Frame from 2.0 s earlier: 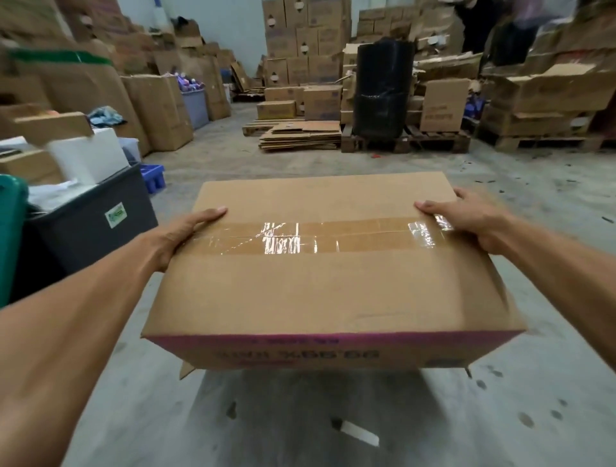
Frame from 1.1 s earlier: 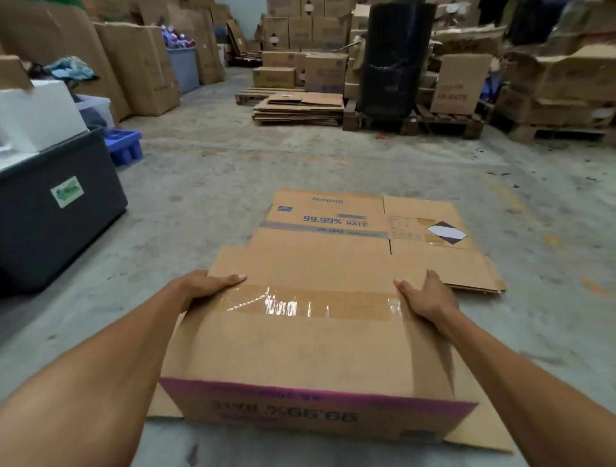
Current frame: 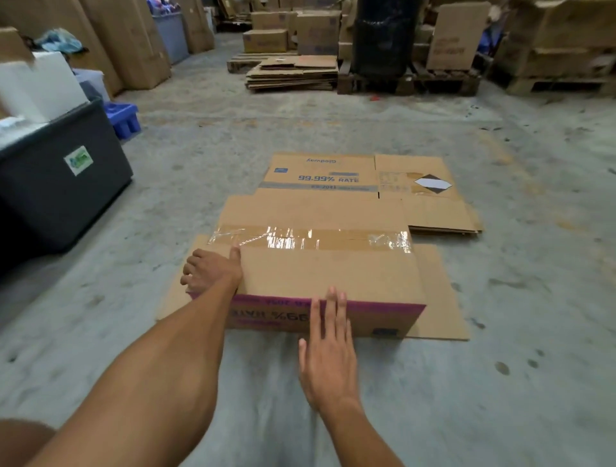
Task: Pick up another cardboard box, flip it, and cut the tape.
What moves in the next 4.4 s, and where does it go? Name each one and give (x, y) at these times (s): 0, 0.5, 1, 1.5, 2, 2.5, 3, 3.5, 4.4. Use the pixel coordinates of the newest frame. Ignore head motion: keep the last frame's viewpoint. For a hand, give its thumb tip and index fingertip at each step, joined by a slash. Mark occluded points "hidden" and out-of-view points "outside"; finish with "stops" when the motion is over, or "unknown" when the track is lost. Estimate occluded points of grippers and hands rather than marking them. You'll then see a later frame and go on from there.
cardboard box with pink stripe: (313, 262) (314, 264) (312, 267) (311, 270) (315, 273) (341, 291) (343, 291) (319, 295) (323, 297)
small white-handled cutter blade: hidden (327, 377) (324, 354) (305, 219) (323, 224) (339, 250) (280, 217) (234, 243) (234, 262)
left hand: (235, 246)/(194, 260) (236, 246)/(208, 256) (222, 244)/(203, 249) (212, 251)/(206, 253) (229, 255)/(224, 261) (245, 245)/(242, 249) (234, 283)/(235, 273) (224, 279)/(229, 280) (229, 278)/(229, 281)
right hand: (303, 334)/(324, 296) (347, 384)/(346, 378) (335, 358)/(335, 358) (318, 218)/(326, 228) (333, 217)/(338, 226) (344, 245)/(352, 254) (289, 212)/(283, 217) (229, 236)/(229, 243) (230, 254)/(228, 263)

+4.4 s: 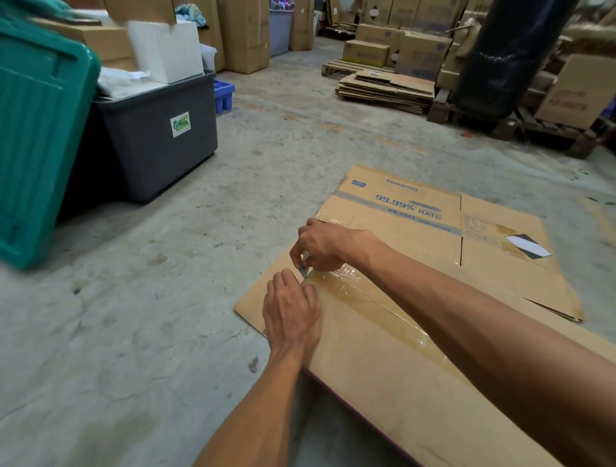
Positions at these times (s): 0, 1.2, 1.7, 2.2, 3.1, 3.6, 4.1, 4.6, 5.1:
cardboard box with pink stripe: (399, 342) (411, 343) (412, 340) (423, 349) (425, 361) (424, 363) (422, 363) (424, 364) (413, 367)
small white-handled cutter blade: (304, 268) (316, 259) (332, 243) (329, 252) (324, 268) hidden hidden hidden hidden
left hand: (300, 285)/(298, 288) (306, 273)/(304, 282) (320, 274)/(307, 285) (315, 275)/(311, 286) (308, 278)/(310, 289) (307, 277)/(308, 287) (307, 278)/(307, 286) (309, 277)/(308, 282) (294, 278)/(290, 274)
right hand: (306, 259)/(302, 268) (310, 253)/(308, 260) (328, 239)/(327, 246) (341, 220)/(333, 219) (332, 264)/(328, 257) (338, 266)/(337, 267) (352, 274)/(346, 276) (382, 292)/(378, 295) (424, 324)/(416, 328)

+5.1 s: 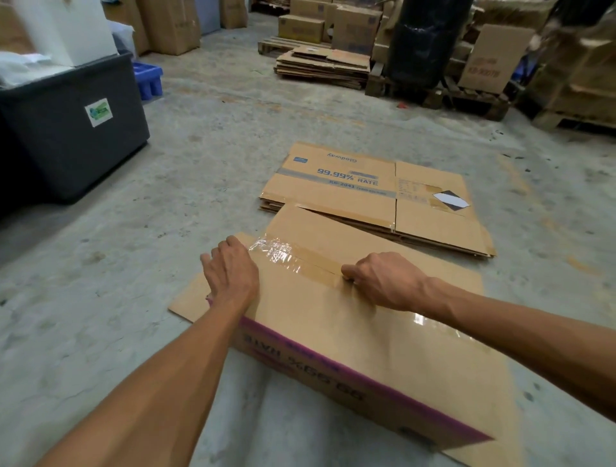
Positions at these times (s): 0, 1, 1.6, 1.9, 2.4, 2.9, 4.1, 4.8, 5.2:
cardboard box with pink stripe: (351, 313) (349, 312) (354, 309) (352, 308) (344, 304) (342, 305) (306, 298) (309, 293) (310, 294)
left hand: (235, 251)/(232, 248) (324, 258)/(315, 234) (374, 277)/(378, 253) (374, 276)/(377, 252) (371, 276)/(375, 253) (367, 279)/(371, 256) (396, 295)/(396, 266) (399, 289)/(395, 260) (399, 288)/(395, 260)
right hand: (353, 273)/(349, 278) (425, 304)/(419, 302) (459, 313)/(447, 310) (480, 321)/(464, 319) (521, 341)/(493, 330) (529, 347)/(503, 335) (455, 316)/(452, 306) (454, 309)/(452, 304) (453, 300)/(448, 298)

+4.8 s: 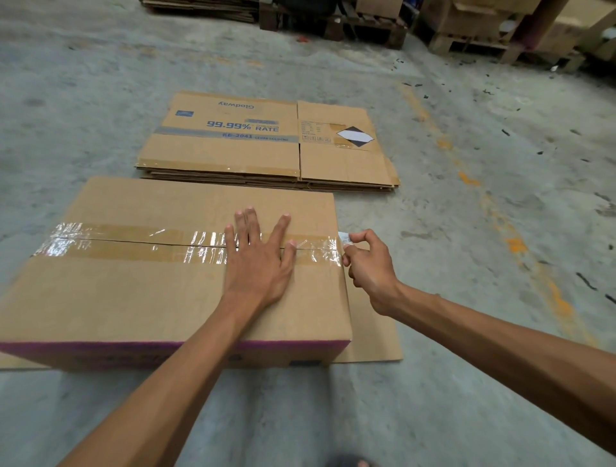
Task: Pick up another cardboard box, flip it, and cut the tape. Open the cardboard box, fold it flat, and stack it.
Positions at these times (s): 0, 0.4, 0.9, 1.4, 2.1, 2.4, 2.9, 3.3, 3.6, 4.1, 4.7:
cardboard box with pink stripe: (188, 270) (188, 271) (189, 268) (187, 269) (206, 262) (202, 265) (213, 258) (210, 257) (220, 248) (229, 273) (228, 258)
small white-handled cutter blade: (345, 239) (343, 237) (350, 271) (356, 288) (353, 388) (366, 382) stops
left hand: (291, 240)/(283, 210) (290, 240)/(284, 210) (288, 239)/(282, 210) (288, 240)/(283, 210) (296, 226)/(287, 201) (296, 228)/(288, 204) (124, 243)/(77, 228) (46, 241)/(35, 255) (11, 224)/(63, 225) (115, 321)/(109, 241) (173, 249)/(143, 236)
right hand: (351, 246)/(347, 242) (347, 238)/(342, 238) (356, 272)/(349, 271) (364, 291)/(357, 286) (371, 386)/(363, 379) (382, 327)/(373, 319) (332, 259)/(346, 245) (333, 235)/(334, 236) (363, 186)/(336, 194) (309, 319)/(333, 241) (279, 235)/(314, 217)

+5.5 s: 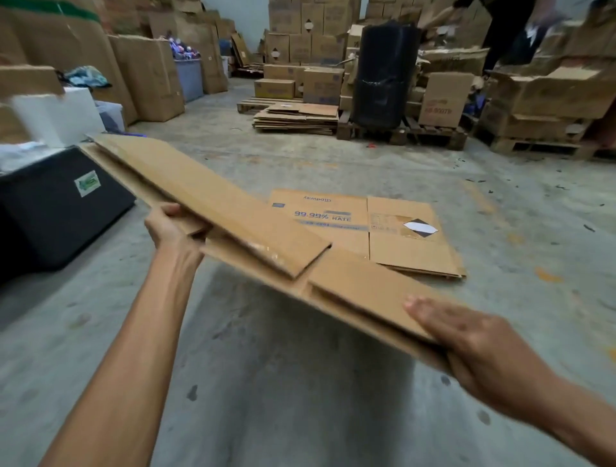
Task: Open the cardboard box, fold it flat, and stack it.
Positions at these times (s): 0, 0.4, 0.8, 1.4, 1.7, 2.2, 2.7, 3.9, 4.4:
cardboard box with pink stripe: (279, 255) (279, 346) (276, 354) (276, 346) (278, 347) (279, 346) (281, 344) (325, 140) (366, 178)
left hand: (186, 208)/(180, 207) (193, 383)/(200, 383) (221, 332)/(203, 313) (253, 347)/(251, 322) (253, 349)/(251, 326) (218, 441)/(233, 362) (208, 424)/(230, 359) (242, 92)/(241, 78) (310, 190)/(325, 175)
right hand: (451, 334)/(411, 306) (419, 442)/(378, 399) (316, 373)/(329, 337) (296, 356)/(304, 330) (294, 355)/(302, 331) outside/(296, 381) (313, 453)/(296, 375) (377, 113)/(379, 101) (397, 207)/(387, 184)

